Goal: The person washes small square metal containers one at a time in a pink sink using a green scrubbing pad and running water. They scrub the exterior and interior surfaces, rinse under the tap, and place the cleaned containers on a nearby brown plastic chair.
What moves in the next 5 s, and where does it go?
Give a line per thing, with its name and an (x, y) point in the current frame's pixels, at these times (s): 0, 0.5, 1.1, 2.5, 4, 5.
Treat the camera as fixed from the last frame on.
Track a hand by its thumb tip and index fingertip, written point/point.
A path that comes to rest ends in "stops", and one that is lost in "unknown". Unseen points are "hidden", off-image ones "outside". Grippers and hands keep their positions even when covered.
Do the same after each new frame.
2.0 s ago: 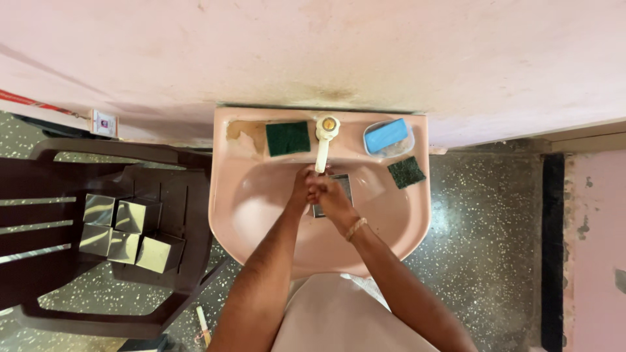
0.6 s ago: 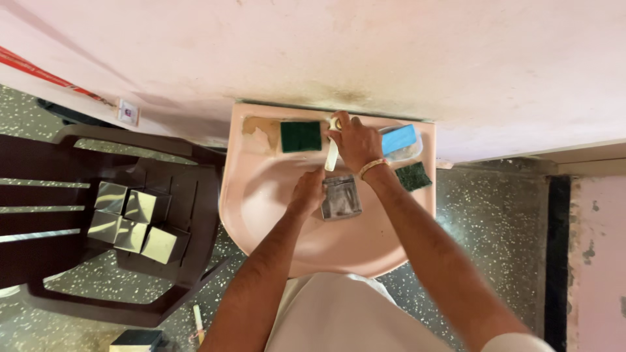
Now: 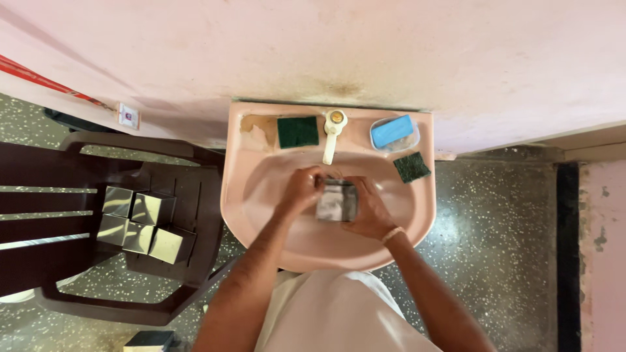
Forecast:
square steel container: (336, 200) (325, 199) (326, 216) (372, 208) (329, 213) (320, 216)
left hand: (326, 184)/(326, 182) (301, 178)/(305, 183) (322, 204)/(319, 190) (294, 184)/(296, 196) (298, 173)/(305, 189) (286, 166)/(303, 179)
right hand: (341, 224)/(346, 178) (324, 224)/(338, 181) (339, 205)/(336, 199) (375, 212)/(387, 195) (330, 206)/(339, 208) (334, 207)/(338, 206)

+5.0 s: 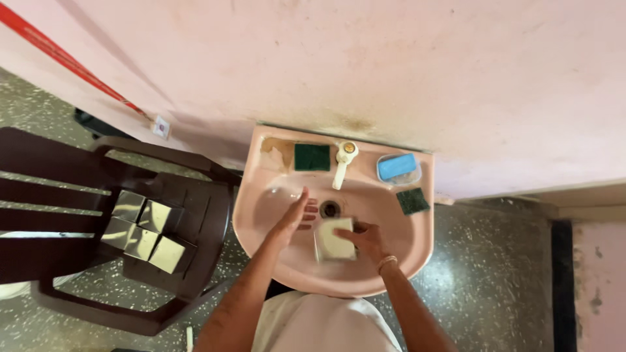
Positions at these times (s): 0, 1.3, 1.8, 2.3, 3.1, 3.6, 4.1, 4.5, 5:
square steel container: (335, 240) outside outside (393, 193) stops
left hand: (306, 191)/(320, 205) (442, 310)/(431, 315) (446, 326)/(434, 310) (438, 336)/(425, 328) outside outside outside outside outside
right hand: (349, 231)/(352, 232) (467, 329)/(472, 323) (491, 337)/(491, 327) outside/(451, 347) outside outside outside outside outside

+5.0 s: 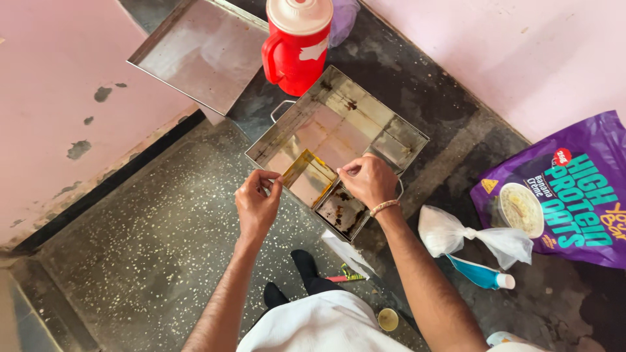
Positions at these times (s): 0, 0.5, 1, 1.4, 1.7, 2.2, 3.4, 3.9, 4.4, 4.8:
square steel container: (399, 143) (399, 143) (370, 164) (306, 195) hidden hidden outside outside outside outside
left hand: (278, 178)/(276, 177) (277, 182)/(274, 182) (276, 186)/(274, 185) (262, 197)/(259, 196) (223, 244)/(221, 243) (189, 344)/(124, 319) outside outside outside outside
right hand: (339, 170)/(348, 171) (391, 181)/(398, 178) (382, 175)/(388, 173) (370, 180)/(370, 182) (330, 201)/(324, 205) (194, 326)/(189, 332) outside outside outside outside

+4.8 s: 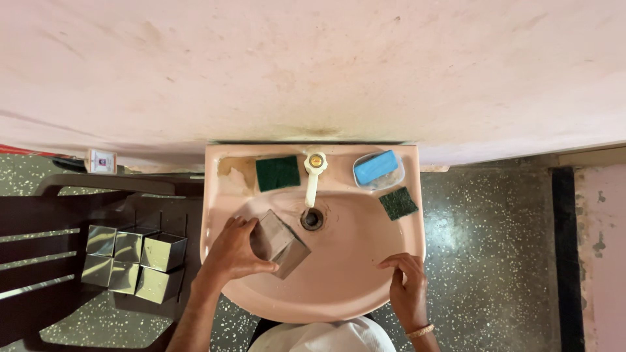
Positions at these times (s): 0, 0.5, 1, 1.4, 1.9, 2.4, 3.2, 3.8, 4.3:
square steel container: (279, 243) (302, 241) (321, 230) (334, 226) (325, 226) (320, 225) (318, 222) (304, 236) (285, 255)
left hand: (272, 273)/(251, 221) (295, 267)/(279, 227) (317, 252)/(307, 227) (325, 240)/(316, 230) (315, 231)/(311, 235) (314, 239)/(308, 230) (318, 250)/(296, 210) (302, 265)/(277, 220) (287, 284)/(256, 238)
right hand: (398, 269)/(384, 267) (400, 255)/(386, 256) (384, 248)/(374, 249) (388, 251)/(377, 251) (389, 254)/(379, 253) (390, 252)/(380, 254) (390, 253)/(379, 253) (399, 254)/(389, 253) (400, 253)/(388, 251)

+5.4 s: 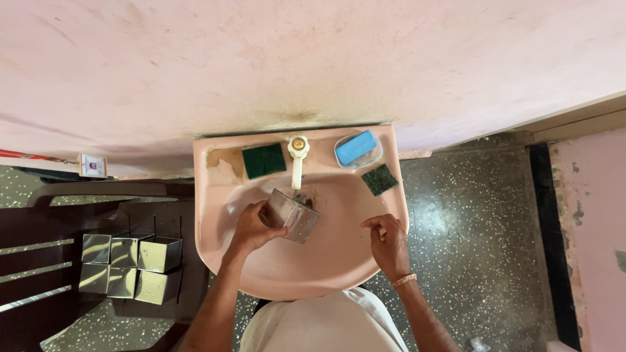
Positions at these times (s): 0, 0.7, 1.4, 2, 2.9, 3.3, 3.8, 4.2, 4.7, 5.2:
square steel container: (291, 216) (287, 217) (276, 223) (277, 223) (282, 217) (300, 217) (306, 215) (311, 214) (315, 212) (310, 210)
green scrubbing pad: (264, 160) (264, 160) (264, 160) (264, 160) (264, 160) (260, 160) (299, 208) (305, 206) (319, 223) (314, 210)
left hand: (289, 233)/(268, 203) (282, 231)/(270, 214) (273, 246)/(253, 217) (275, 246)/(251, 212) (281, 240)/(257, 205) (301, 232)/(284, 196) (307, 240)/(289, 198) (313, 232)/(301, 197) (313, 237)/(300, 195) (307, 233)/(294, 194)
right hand: (375, 227)/(365, 226) (372, 225)/(362, 223) (320, 219)/(303, 199) (324, 217)/(308, 201) (316, 193)/(310, 191) (271, 171)/(255, 153) (315, 217)/(301, 201) (319, 216)/(304, 197) (333, 233)/(317, 218) (332, 217)/(314, 209)

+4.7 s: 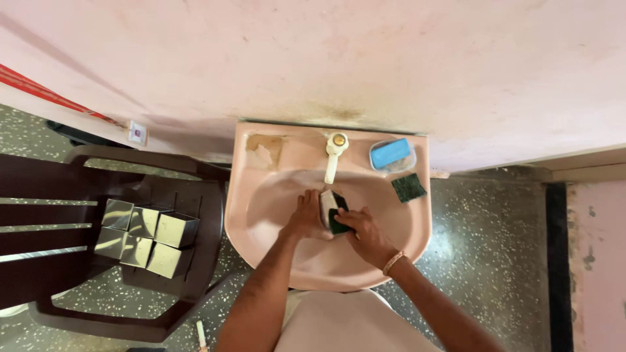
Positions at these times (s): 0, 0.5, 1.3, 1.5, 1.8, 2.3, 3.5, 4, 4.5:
square steel container: (333, 211) (327, 209) (327, 214) (328, 214) (323, 211) (315, 211) (326, 215) (326, 219) (314, 208)
green scrubbing pad: (338, 221) (334, 208) (347, 195) (335, 198) (321, 199) (313, 209) (319, 218) (316, 222) (328, 215)
left hand: (328, 234)/(319, 193) (322, 230)/(314, 191) (313, 239)/(311, 196) (321, 241)/(313, 197) (320, 239)/(310, 198) (308, 240)/(298, 194) (318, 227)/(314, 195) (310, 229)/(312, 197) (306, 232)/(297, 193)
right hand: (350, 233)/(336, 216) (350, 217)/(334, 207) (351, 204)/(352, 195) (329, 200)/(333, 203) (328, 209)/(328, 205) (326, 212)/(322, 212) (327, 221)/(327, 222) (319, 226)/(315, 219) (344, 214)/(330, 211)

